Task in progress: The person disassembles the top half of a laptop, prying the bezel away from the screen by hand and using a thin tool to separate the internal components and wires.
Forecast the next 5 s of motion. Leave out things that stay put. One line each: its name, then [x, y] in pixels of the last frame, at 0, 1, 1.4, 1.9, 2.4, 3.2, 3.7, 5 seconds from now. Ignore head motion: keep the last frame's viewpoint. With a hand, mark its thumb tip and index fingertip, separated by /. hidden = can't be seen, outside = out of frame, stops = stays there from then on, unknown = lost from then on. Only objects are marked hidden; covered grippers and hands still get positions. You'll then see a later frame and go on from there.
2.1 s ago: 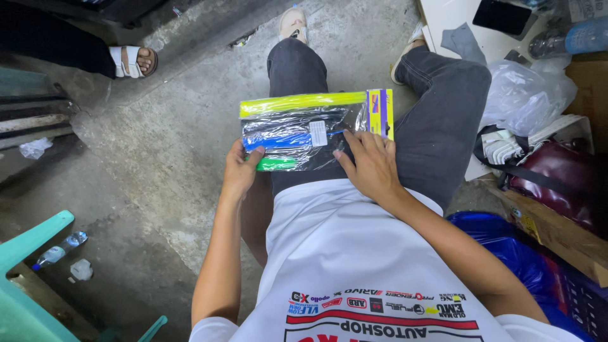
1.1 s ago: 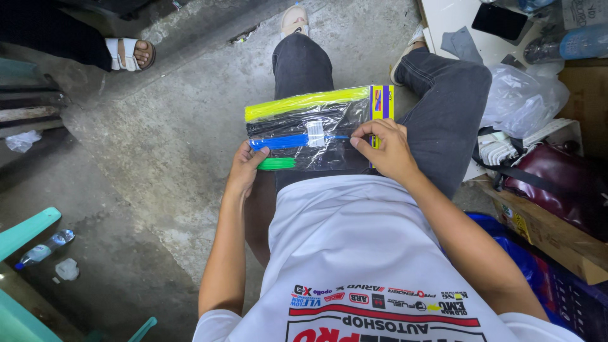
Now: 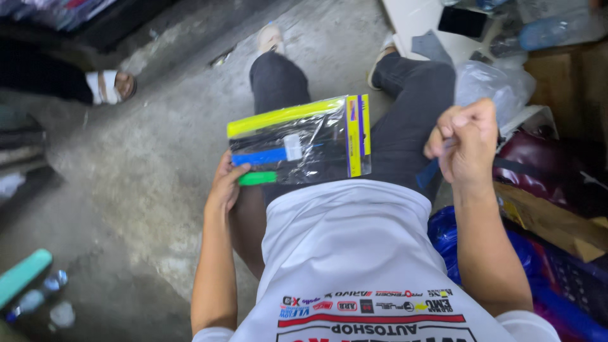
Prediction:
thin blue zip tie: [430, 170] hidden hidden hidden hidden [601, 181] [581, 117] hidden
left hand: [244, 163]/[242, 148] [423, 49]/[426, 27] [405, 115]/[401, 97] [440, 97]/[437, 86] [513, 128]/[507, 116] unknown
right hand: [441, 123]/[447, 124] [593, 124]/[580, 115] [509, 112]/[509, 116] [500, 143]/[508, 137] outside [599, 162]/[594, 158] [589, 84]/[572, 98] unknown

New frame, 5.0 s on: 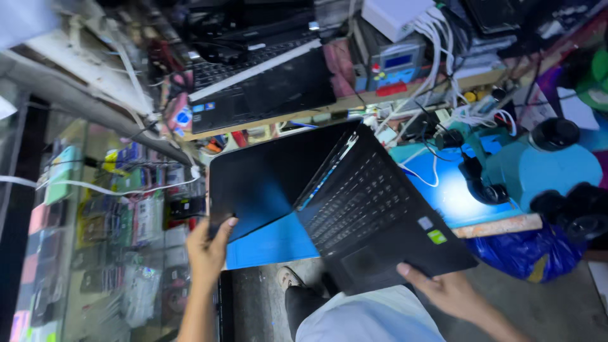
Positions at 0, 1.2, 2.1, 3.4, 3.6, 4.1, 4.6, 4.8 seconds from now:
dark laptop with silver lid: [328, 204] [310, 226] [316, 233] [323, 220] stops
left hand: [235, 222]/[229, 215] [200, 281]/[160, 257] [288, 171]/[280, 161] [287, 172]/[282, 157] stops
right hand: [402, 270]/[406, 258] [403, 279]/[378, 241] [392, 290]/[359, 253] [321, 167]/[316, 152] [320, 169]/[315, 154] stops

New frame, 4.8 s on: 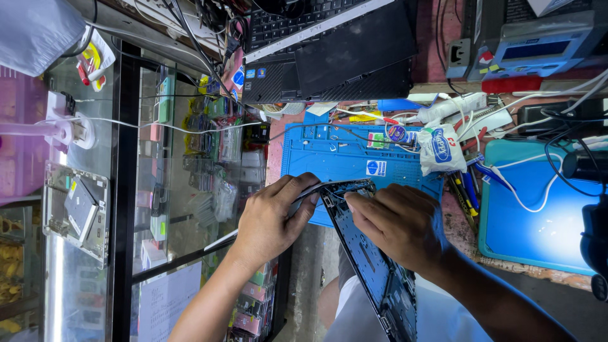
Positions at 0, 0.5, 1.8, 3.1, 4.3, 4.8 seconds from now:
thin blue zip tie: hidden hidden hidden hidden [349, 188] [331, 185]
dark laptop with silver lid: [356, 245] [356, 247] [358, 242] [344, 225] [337, 227] [325, 226]
right hand: [353, 211]/[349, 196] [354, 211]/[349, 198] [353, 208]/[349, 193] [344, 194]/[340, 183] [357, 201]/[357, 196] [340, 197]/[338, 185]

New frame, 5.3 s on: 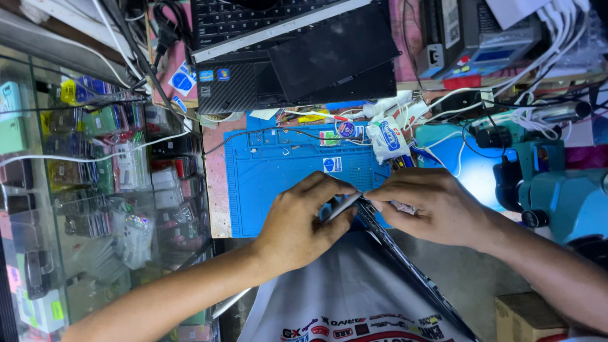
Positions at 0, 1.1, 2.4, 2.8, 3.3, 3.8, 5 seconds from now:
dark laptop with silver lid: [385, 242] [399, 245] [397, 239] [394, 234] [388, 229] [391, 237] [388, 232]
left hand: [351, 215]/[353, 193] [356, 216]/[351, 193] [327, 242]/[361, 215] [329, 243]/[359, 216] [332, 243]/[354, 214] [332, 244]/[356, 217] [338, 234]/[340, 191]
right hand: [381, 209]/[373, 196] [385, 208]/[376, 194] [379, 204]/[374, 196] [378, 204]/[375, 195] [375, 203]/[375, 194] [373, 203]/[371, 195] [382, 232]/[379, 197]

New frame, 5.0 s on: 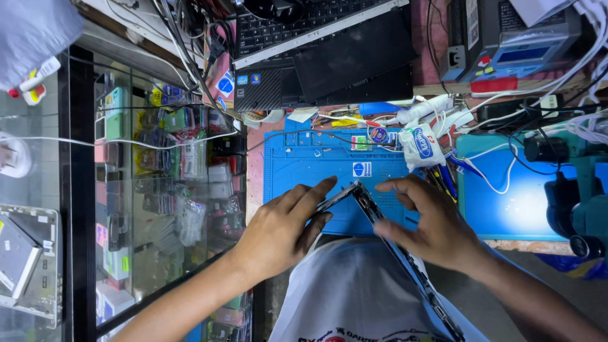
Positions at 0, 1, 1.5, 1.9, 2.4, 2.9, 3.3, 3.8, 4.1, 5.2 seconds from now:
dark laptop with silver lid: [382, 228] [373, 223] [359, 218] [366, 222] [368, 219] [368, 214] [373, 213] stops
left hand: [328, 220]/[333, 179] [336, 215]/[341, 183] [332, 201]/[332, 170] [330, 196]/[330, 168] [348, 185]/[345, 166] [341, 182]/[342, 166] [342, 183]/[342, 168] [342, 184]/[342, 169] [343, 184]/[344, 169] [325, 233]/[318, 185]
right hand: [380, 230]/[383, 195] [388, 261]/[382, 219] [361, 254]/[360, 209] [381, 213]/[377, 195] [380, 181]/[381, 170] [373, 181]/[374, 170] [375, 181]/[378, 173] [376, 178]/[375, 167] [374, 178]/[375, 169] [371, 183]/[370, 168]

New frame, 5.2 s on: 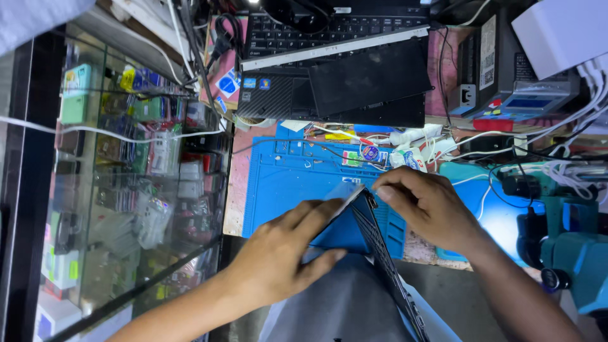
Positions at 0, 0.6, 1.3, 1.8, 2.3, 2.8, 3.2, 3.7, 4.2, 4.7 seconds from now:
thin blue zip tie: [370, 189] hidden hidden [394, 186] [346, 185] [348, 191] [347, 190] [348, 138] [337, 149] [361, 191]
dark laptop with silver lid: [372, 233] [380, 233] [380, 227] [352, 231] [359, 210] [356, 234] [357, 234] [357, 234] [357, 234] [362, 231]
left hand: [336, 252]/[332, 201] [294, 263]/[300, 226] [287, 260]/[296, 227] outside [335, 327]/[330, 304] [323, 234]/[324, 202] [320, 212]/[329, 188] [330, 152]/[341, 138] [311, 151]/[321, 143] [344, 189]/[354, 183]
right hand: [379, 204]/[378, 189] [380, 240]/[374, 187] [379, 234]/[378, 182] [394, 199]/[380, 192] [372, 196]/[360, 187] [363, 199]/[364, 191] [369, 188]/[366, 182] [357, 144]/[365, 138] [382, 171]/[381, 159] [389, 202]/[382, 193]

